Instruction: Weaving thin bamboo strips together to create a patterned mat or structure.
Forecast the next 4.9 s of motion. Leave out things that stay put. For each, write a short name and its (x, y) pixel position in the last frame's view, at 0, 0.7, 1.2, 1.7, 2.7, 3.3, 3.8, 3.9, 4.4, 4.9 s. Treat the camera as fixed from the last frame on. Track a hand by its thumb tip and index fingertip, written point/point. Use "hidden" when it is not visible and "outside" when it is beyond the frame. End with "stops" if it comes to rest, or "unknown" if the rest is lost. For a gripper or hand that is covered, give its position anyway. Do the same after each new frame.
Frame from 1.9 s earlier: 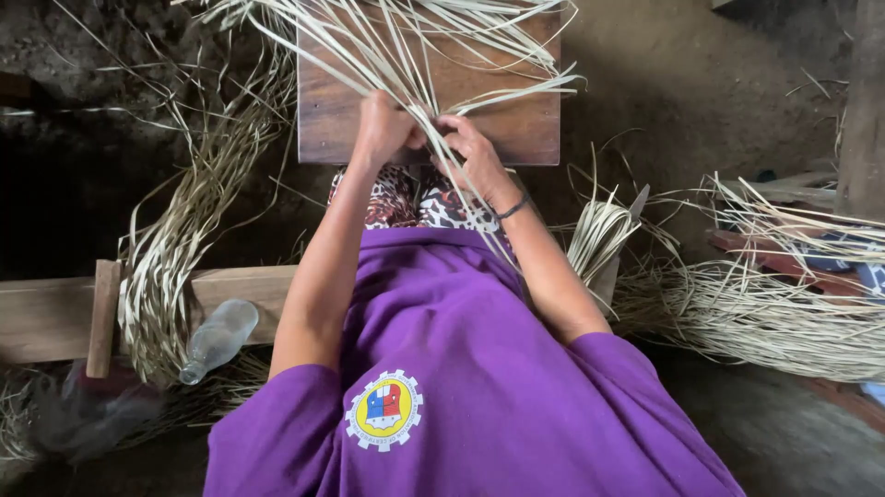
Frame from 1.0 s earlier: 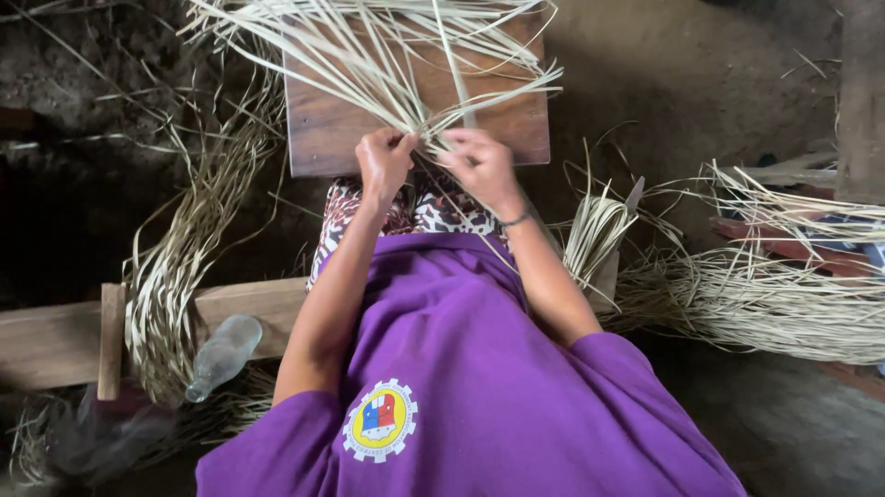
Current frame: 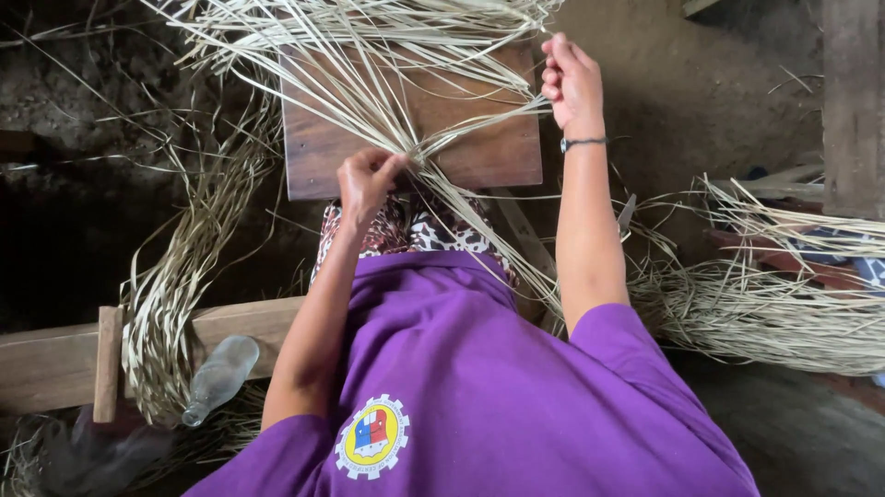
long pale bamboo strips: (477, 28) (447, 88) (423, 95) (445, 112) (454, 168) (425, 146) (392, 164) (391, 164) (398, 159) (400, 162)
left hand: (403, 157)/(397, 162) (454, 169)/(456, 162) (456, 170)/(458, 167) (483, 195)/(460, 200) (368, 37)/(383, 59) (424, 166)/(412, 162) (383, 174)/(387, 173) (383, 173)/(386, 171) (395, 164)/(397, 163) (395, 166)/(400, 168)
right hand: (562, 36)/(549, 47) (481, 153)/(478, 153) (465, 181)/(463, 173) (491, 179)/(489, 179) (546, 293)/(544, 292) (437, 168)/(431, 159) (411, 146)/(419, 151) (411, 146)/(418, 152) (407, 141)/(417, 144) (510, 62)/(504, 60)

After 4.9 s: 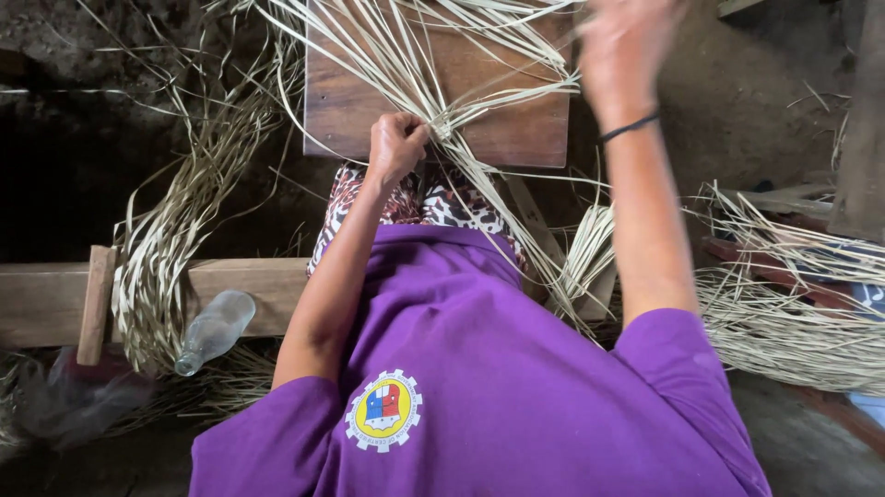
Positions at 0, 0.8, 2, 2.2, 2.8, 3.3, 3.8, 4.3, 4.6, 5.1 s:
fan-shaped woven bamboo strip piece: (441, 124) (439, 122) (429, 115) (432, 116) (434, 118) (427, 116) (429, 119) (426, 115) (428, 117) (433, 122)
right hand: (564, 34)/(558, 31) (445, 57)/(438, 31) (429, 120)/(430, 118) (439, 128)/(425, 125) (438, 130)/(432, 114) (425, 103)/(418, 105) (425, 113)/(423, 91) (417, 139)/(423, 123) (418, 134)/(416, 114) (544, 157)/(545, 172)

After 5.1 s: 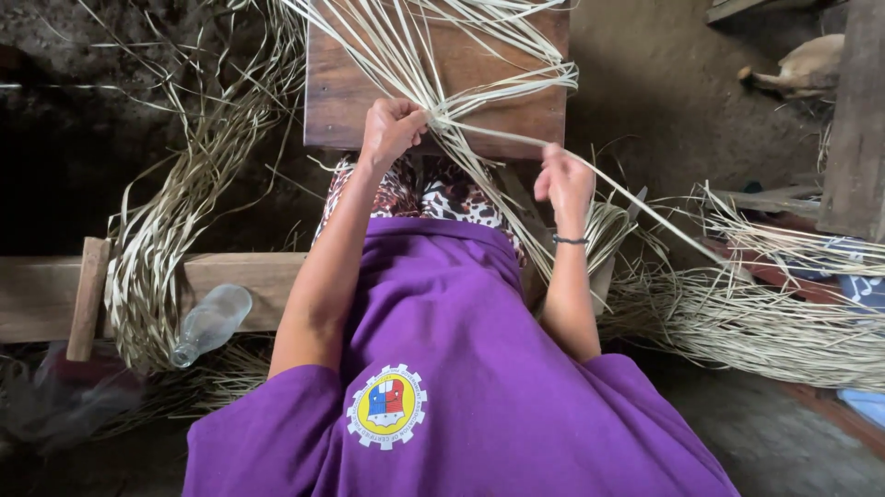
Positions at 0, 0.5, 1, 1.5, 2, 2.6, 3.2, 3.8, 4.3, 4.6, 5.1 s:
fan-shaped woven bamboo strip piece: (437, 116) (441, 117) (435, 113) (439, 113) (425, 102) (433, 117) stops
long pale bamboo strips: hidden hidden hidden hidden hidden hidden hidden outside (474, 37) (472, 49) (470, 60)
left hand: (426, 116)/(427, 125) (425, 119)/(430, 126) (424, 121)/(430, 123) (423, 113)/(427, 119) (415, 106)/(420, 114) (419, 118)/(414, 122) (419, 115)/(420, 120) (414, 114)/(412, 115) (497, 112)/(501, 100) (515, 119)/(516, 127) (490, 91)/(501, 93)
right hand: (546, 152)/(546, 168) (447, 143)/(454, 143) (414, 69)/(422, 81) outside (421, 127)/(414, 122) (618, 142)/(617, 172) outside outside (530, 110)/(532, 105) (533, 110)/(526, 100) (521, 159)/(514, 159)

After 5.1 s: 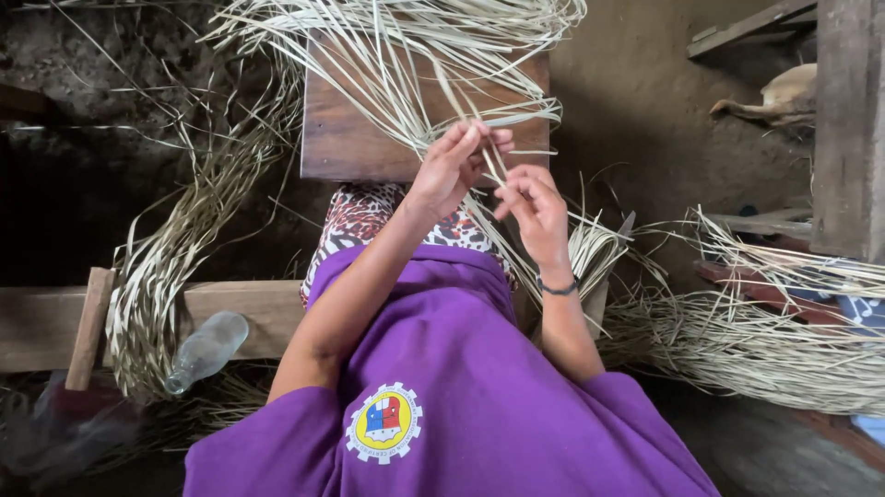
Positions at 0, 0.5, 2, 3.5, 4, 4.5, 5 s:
long pale bamboo strips: (456, 99) (510, 128) (466, 131) (413, 153) (449, 119) (483, 118) (467, 156)
left hand: (475, 126)/(486, 128) (489, 102)/(505, 100) (337, 23)/(343, 18) (264, 24)/(258, 17) (491, 189)/(490, 177) (501, 195)/(493, 172) (392, 79)/(400, 82)
right hand: (506, 188)/(500, 188) (673, 280)/(668, 281) (606, 248)/(610, 246) (545, 247)/(550, 249) (495, 206)/(498, 205) (498, 203)/(488, 208) (604, 267)/(599, 276)

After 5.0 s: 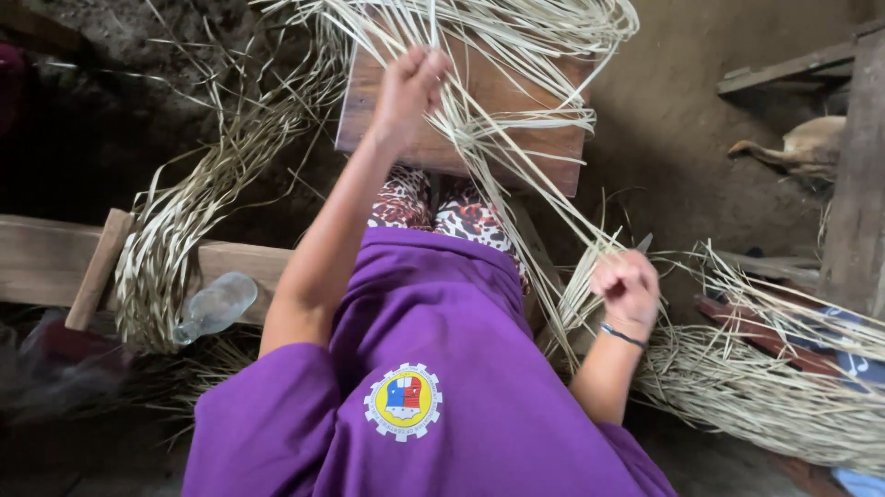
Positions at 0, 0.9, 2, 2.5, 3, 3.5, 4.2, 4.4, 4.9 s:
long pale bamboo strips: (505, 142) (493, 139) (480, 102) (452, 130) (456, 135) (464, 134) (462, 127) stops
left hand: (439, 55)/(447, 60) (395, 11)/(405, 6) unknown
right hand: (627, 270)/(620, 278) (620, 279)/(619, 278) (543, 160)/(546, 166) (470, 119)/(464, 129) (469, 125)/(470, 132) (634, 49)/(640, 16) (467, 121)/(462, 120) (469, 119)/(468, 121) (473, 121)/(471, 120)

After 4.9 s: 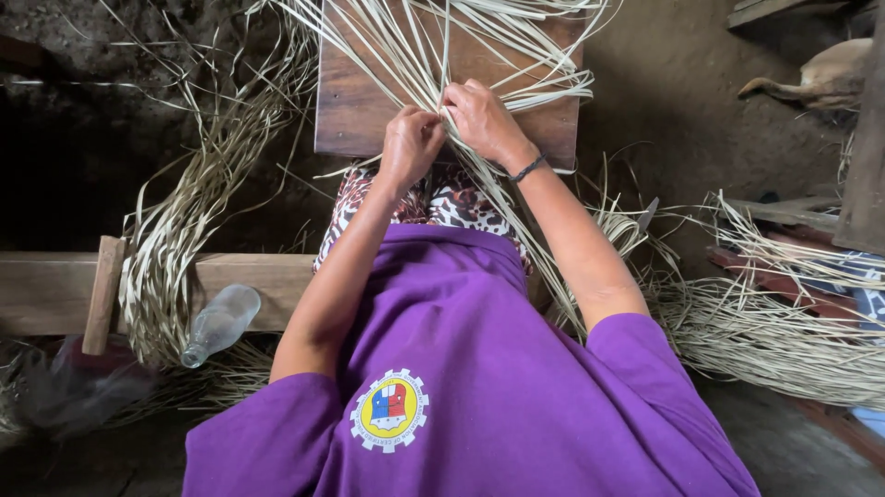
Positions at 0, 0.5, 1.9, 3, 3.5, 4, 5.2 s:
fan-shaped woven bamboo strip piece: (445, 119) (447, 117) (455, 125) (462, 132) stops
long pale bamboo strips: hidden hidden hidden outside outside (622, 71) (473, 56)
left hand: (436, 130)/(439, 125) (436, 125)/(445, 130) (437, 130)/(443, 134) (443, 134)/(441, 139) (444, 134)/(441, 134) (533, 169)/(528, 170) (502, 158)/(503, 162)
right hand: (451, 108)/(449, 107) (454, 120)/(448, 125) (505, 216)/(518, 210) outside (677, 15)/(660, 20) (717, 163)/(711, 168) (499, 182)/(493, 184)

